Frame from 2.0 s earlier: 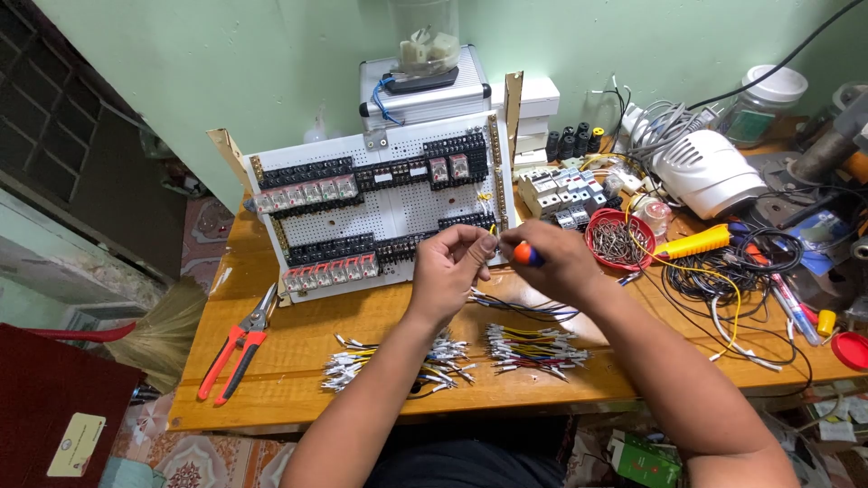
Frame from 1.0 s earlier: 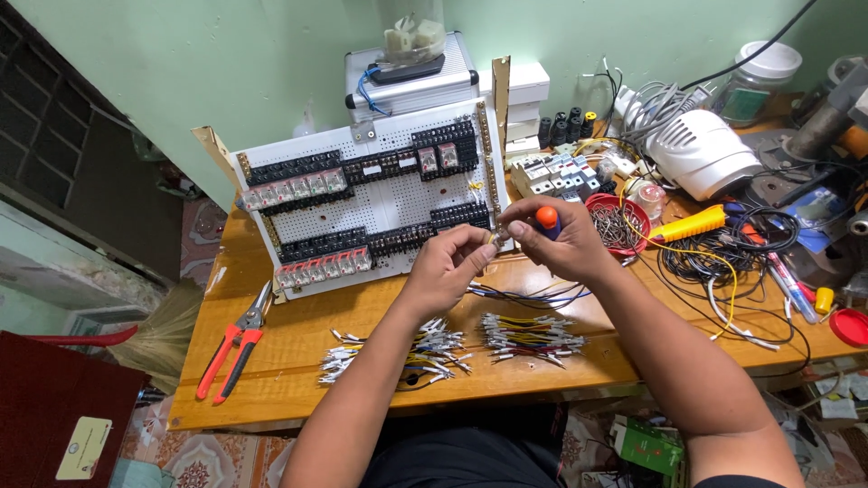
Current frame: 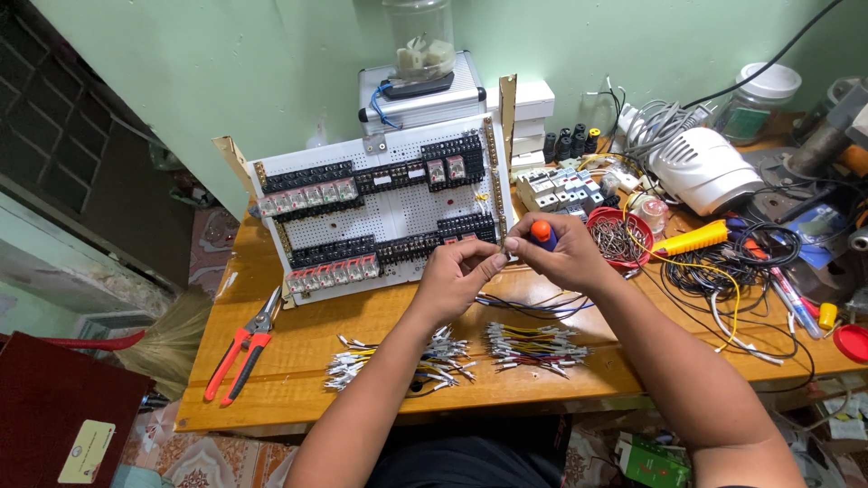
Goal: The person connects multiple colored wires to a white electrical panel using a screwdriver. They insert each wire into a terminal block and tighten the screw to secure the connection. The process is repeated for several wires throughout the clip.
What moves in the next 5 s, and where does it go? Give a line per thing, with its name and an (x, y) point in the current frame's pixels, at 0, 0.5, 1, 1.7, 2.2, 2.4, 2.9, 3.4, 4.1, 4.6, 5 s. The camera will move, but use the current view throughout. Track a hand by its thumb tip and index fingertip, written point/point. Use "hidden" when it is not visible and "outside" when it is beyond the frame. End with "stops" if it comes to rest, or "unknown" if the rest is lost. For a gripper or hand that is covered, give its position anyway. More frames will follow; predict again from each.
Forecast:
orange and blue screwdriver: (542, 233) (541, 233) (541, 236) (538, 235) (557, 218) (555, 221) (550, 225) (547, 228) (543, 231) (540, 233) (538, 235)
short yellow wire with white ends: (505, 252) (495, 245) (494, 244) (501, 251) (463, 203) (466, 200) stops
left hand: (505, 257)/(505, 253) (498, 254)/(494, 251) (492, 253)/(494, 248) (503, 259)/(505, 250) (461, 212)/(459, 208) (463, 205)/(461, 203) (469, 207)/(469, 207) (468, 208)/(466, 206) (466, 203)/(462, 204) (469, 201)/(462, 200) (471, 203)/(468, 198)
right hand: (506, 243)/(509, 247) (506, 241)/(512, 251) (502, 239)/(505, 245) (500, 238)/(501, 242) (524, 217)/(527, 215) (522, 218)/(524, 218) (521, 222)/(523, 225) (519, 226)/(520, 226) (517, 231)/(518, 230) stops

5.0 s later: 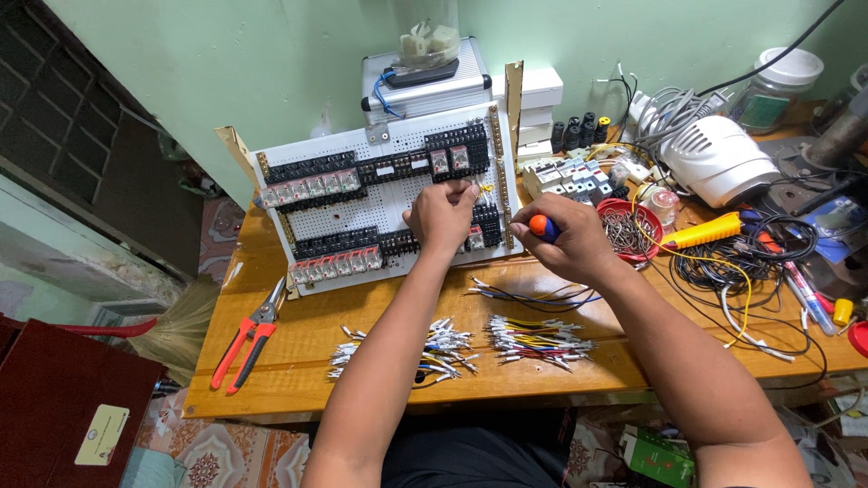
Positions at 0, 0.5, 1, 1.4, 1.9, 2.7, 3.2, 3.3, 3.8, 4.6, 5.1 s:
orange and blue screwdriver: (541, 226) (537, 231) (543, 233) (533, 184) (497, 180) (474, 182) stops
right hand: (516, 227)/(516, 225) (513, 231)/(515, 228) (512, 234)/(511, 224) (511, 193)/(519, 175) (478, 180)/(484, 172) (471, 179)/(468, 180) (477, 184)/(470, 186) (476, 195)/(467, 191) (480, 184)/(470, 175) (472, 185)/(470, 180) (471, 196)/(468, 188)

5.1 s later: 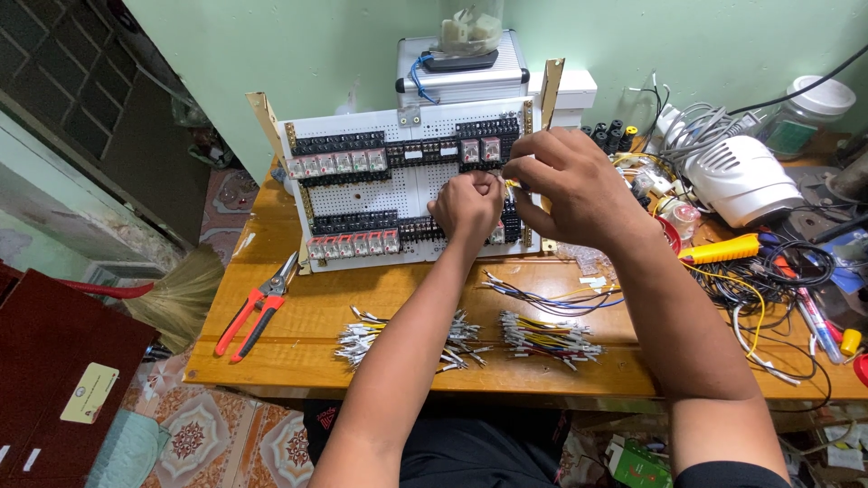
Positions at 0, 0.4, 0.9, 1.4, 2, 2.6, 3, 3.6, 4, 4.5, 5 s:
right hand: (509, 187)/(509, 177) (512, 176)/(511, 170) (513, 177)/(512, 170) (519, 175)/(516, 172) (516, 174)/(515, 173) (516, 175)/(515, 172) (518, 179)/(514, 173) (514, 174)/(512, 173) (520, 185)/(512, 177) (524, 187)/(512, 174) (525, 185)/(520, 157)

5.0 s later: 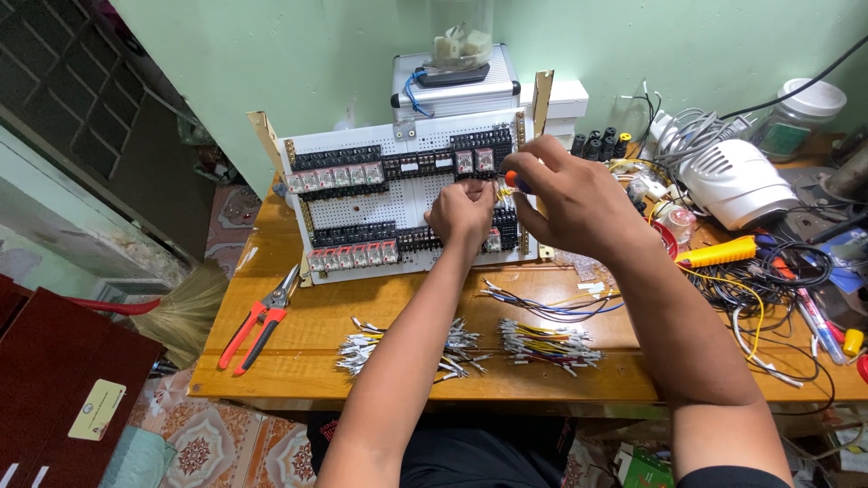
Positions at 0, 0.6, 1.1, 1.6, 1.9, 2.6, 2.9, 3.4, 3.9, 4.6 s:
orange and blue screwdriver: (517, 180) (520, 181) (513, 187) (536, 197) (538, 195) (524, 203) (519, 204) (524, 204) (538, 199) (564, 183)
left hand: (489, 187)/(489, 188) (488, 188)/(489, 188) (488, 188)/(488, 187) (489, 198)/(490, 194) (490, 203)/(493, 197) (493, 198)/(493, 194) (494, 197)/(490, 192) (493, 203)/(491, 206) stops
right hand: (518, 194)/(511, 167) (514, 188)/(514, 164) (507, 188)/(516, 177) (511, 199)/(516, 189) (520, 204)/(521, 196) (511, 204)/(513, 199) (507, 206)/(511, 201) (510, 203)/(511, 198) (515, 209)/(517, 198) (538, 191)/(539, 177)

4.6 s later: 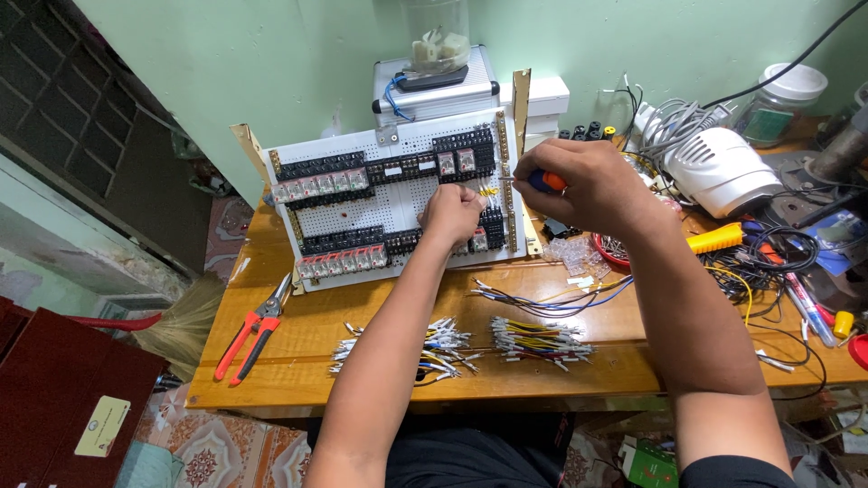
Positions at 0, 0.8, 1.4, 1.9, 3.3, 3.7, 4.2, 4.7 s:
orange and blue screwdriver: (542, 180) (537, 184) (536, 197) (538, 234) (509, 227) stops
right hand: (518, 190)/(518, 175) (516, 193)/(514, 179) (516, 208)/(508, 195) (520, 233)/(522, 231) (503, 249)/(495, 240) (499, 237)/(494, 232) (509, 235)/(498, 233) (504, 240)/(497, 243)

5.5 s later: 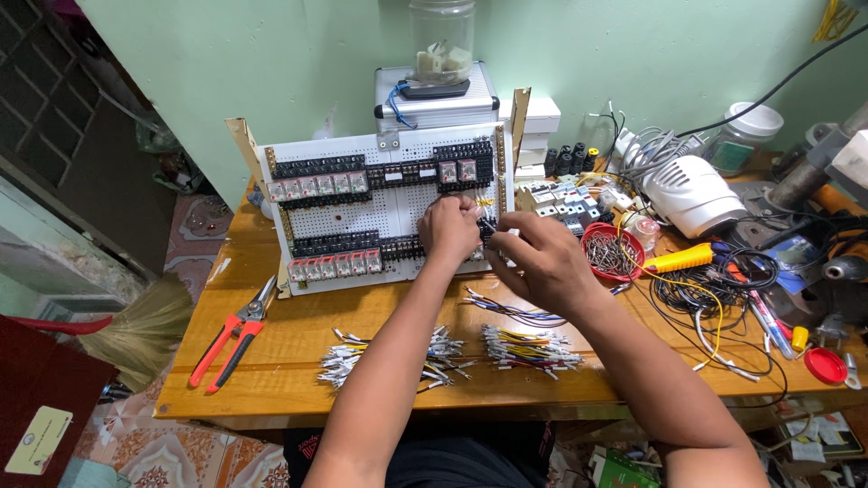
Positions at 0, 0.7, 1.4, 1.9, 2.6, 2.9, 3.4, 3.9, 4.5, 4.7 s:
orange and blue screwdriver: (507, 235) (505, 233) (504, 236) (507, 231) (507, 237) (507, 236) (508, 236) (511, 237) (545, 230) (547, 231)
right hand: (492, 249)/(490, 243) (506, 247)/(494, 239) (501, 250)/(495, 245) (512, 250)/(500, 239) (504, 249)/(499, 243) (504, 249)/(500, 245) (504, 249)/(500, 246) (512, 253)/(508, 248) (538, 230)/(539, 225) (539, 231)/(539, 224)

